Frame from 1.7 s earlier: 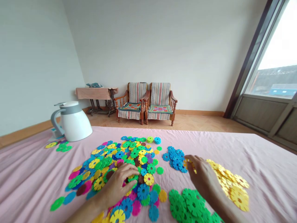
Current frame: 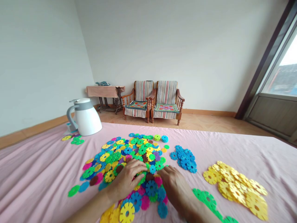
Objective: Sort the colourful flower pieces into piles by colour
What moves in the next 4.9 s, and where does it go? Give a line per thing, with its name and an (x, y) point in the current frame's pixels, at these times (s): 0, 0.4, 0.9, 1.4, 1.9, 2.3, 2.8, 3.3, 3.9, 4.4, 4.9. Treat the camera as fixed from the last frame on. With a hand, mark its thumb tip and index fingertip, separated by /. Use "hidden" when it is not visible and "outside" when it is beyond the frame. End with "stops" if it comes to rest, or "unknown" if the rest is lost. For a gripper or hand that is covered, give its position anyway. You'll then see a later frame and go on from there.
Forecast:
yellow flower piece: (199, 173) (214, 173) hidden hidden hidden hidden hidden hidden hidden hidden hidden
yellow flower piece: hidden hidden hidden hidden (160, 167) (159, 177) (164, 175) (222, 168) hidden hidden hidden
yellow flower piece: hidden hidden hidden hidden (155, 182) (155, 182) (155, 182) (155, 182) (155, 182) (165, 176) (219, 165)
left hand: (145, 174)/(150, 172) (144, 174)/(150, 173) (141, 169)/(144, 170) (139, 167)/(143, 168) (141, 171)/(146, 172) stops
right hand: (165, 177)/(159, 180) (217, 173)/(211, 175) (168, 163)/(163, 163) (149, 156)/(147, 152) (162, 166)/(157, 169) (159, 183)/(152, 174) (164, 178)/(159, 176) (216, 165)/(214, 168) (160, 189)/(151, 176) (169, 172)/(162, 171) (221, 165)/(223, 174)

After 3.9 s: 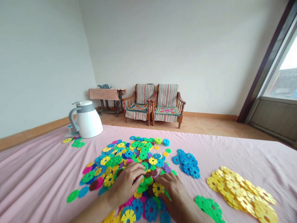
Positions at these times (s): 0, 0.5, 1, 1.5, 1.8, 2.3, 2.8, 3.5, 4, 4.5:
yellow flower piece: (158, 189) (168, 181) (223, 171) hidden hidden hidden hidden hidden hidden hidden
blue flower piece: (160, 163) (160, 163) (160, 163) (160, 163) (160, 163) (189, 170) (196, 174) (188, 171) (185, 175) (185, 175)
right hand: (163, 195)/(153, 181) (171, 177)/(164, 176) (225, 171)/(228, 180) (167, 170)/(162, 166) (161, 166)/(158, 165) (187, 161)/(185, 162) (198, 171)/(197, 177) (192, 168)/(187, 164) (197, 180)/(182, 167) (191, 183)/(182, 178)

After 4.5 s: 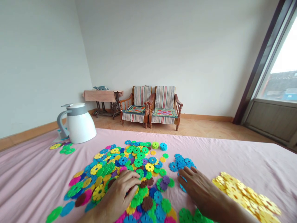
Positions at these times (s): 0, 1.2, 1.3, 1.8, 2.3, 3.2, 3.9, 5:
blue flower piece: (159, 165) (159, 165) (159, 165) (159, 165) (159, 165) (152, 162) (176, 165) (182, 160)
right hand: (191, 193)/(181, 188) (163, 146)/(165, 143) (163, 147)/(165, 144) (163, 148)/(165, 144) (160, 148)/(160, 144) (154, 163)/(152, 167) (173, 165)/(169, 163) (184, 158)/(180, 160)

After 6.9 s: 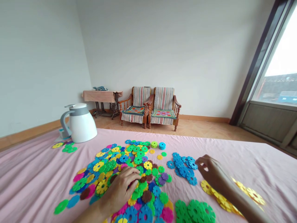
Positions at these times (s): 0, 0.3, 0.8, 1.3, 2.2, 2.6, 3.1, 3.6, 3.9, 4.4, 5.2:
yellow flower piece: (148, 165) (148, 165) (158, 167) (221, 175) hidden hidden hidden hidden hidden hidden hidden
purple flower piece: hidden hidden hidden hidden hidden (168, 178) (165, 178) (165, 178) (163, 181) (165, 180) (168, 178)
green flower piece: hidden hidden hidden hidden hidden hidden hidden hidden hidden (161, 179) (197, 191)
left hand: (137, 181)/(143, 182) (137, 181)/(143, 182) (136, 177)/(139, 178) (126, 167)/(128, 166) (123, 167)/(127, 169) (124, 167)/(128, 168) (125, 167)/(128, 167) (125, 167)/(129, 167) (125, 168)/(129, 167) (125, 168)/(129, 167) (125, 167)/(129, 163)
right hand: (198, 166)/(196, 169) (160, 170)/(152, 168) (163, 167)/(158, 168) (214, 171)/(207, 169) (142, 181)/(136, 178) (173, 179)/(167, 178) (170, 173)/(169, 175) (176, 183)/(173, 187) (163, 186)/(159, 177) (162, 178)/(159, 178) (192, 187)/(194, 197)

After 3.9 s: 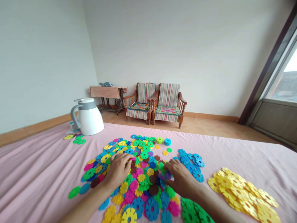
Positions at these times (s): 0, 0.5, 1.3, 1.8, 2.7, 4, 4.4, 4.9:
green flower piece: hidden (167, 173) (204, 187) hidden hidden hidden hidden hidden
green flower piece: hidden hidden hidden (145, 182) (180, 199) hidden hidden hidden
yellow flower piece: hidden hidden hidden hidden hidden (136, 183) (145, 173) (194, 190)
left hand: (132, 161)/(136, 160) (131, 161)/(136, 160) (132, 160)/(135, 156) (146, 184)/(150, 178) (176, 194)/(179, 196) (138, 184)/(146, 171) (143, 175)/(144, 176) (188, 194)/(190, 195)
right hand: (169, 180)/(165, 171) (168, 173)/(164, 172) (199, 183)/(201, 193) (207, 176)/(204, 180) (206, 177)/(203, 180) (204, 181)/(204, 187) (204, 180)/(200, 182) (197, 187)/(193, 186)

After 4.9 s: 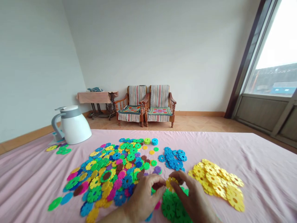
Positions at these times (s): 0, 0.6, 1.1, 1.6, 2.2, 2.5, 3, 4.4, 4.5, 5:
yellow flower piece: (171, 183) (211, 167) hidden hidden hidden hidden hidden hidden hidden hidden
blue flower piece: hidden hidden hidden (130, 172) (141, 163) (164, 156) hidden hidden hidden hidden
large blue flower piece: (134, 207) (134, 207) (134, 207) (134, 207) (134, 207) (134, 207) (134, 207) outside (140, 209) (154, 141)
left hand: (166, 188)/(168, 189) outside/(96, 192) (112, 185)/(119, 169) (130, 186)/(138, 179) (143, 163)/(143, 168) (164, 153)/(165, 155) (137, 199)/(141, 196) outside (132, 222)/(145, 208) (152, 144)/(155, 139)
right hand: (173, 180)/(171, 180) (205, 163)/(204, 162) (193, 170)/(191, 171) (189, 172)/(187, 173) (189, 171)/(186, 172) (192, 169)/(189, 172) (190, 171)/(187, 173) (189, 173)/(186, 175) (189, 173)/(186, 175) (189, 172)/(187, 177)

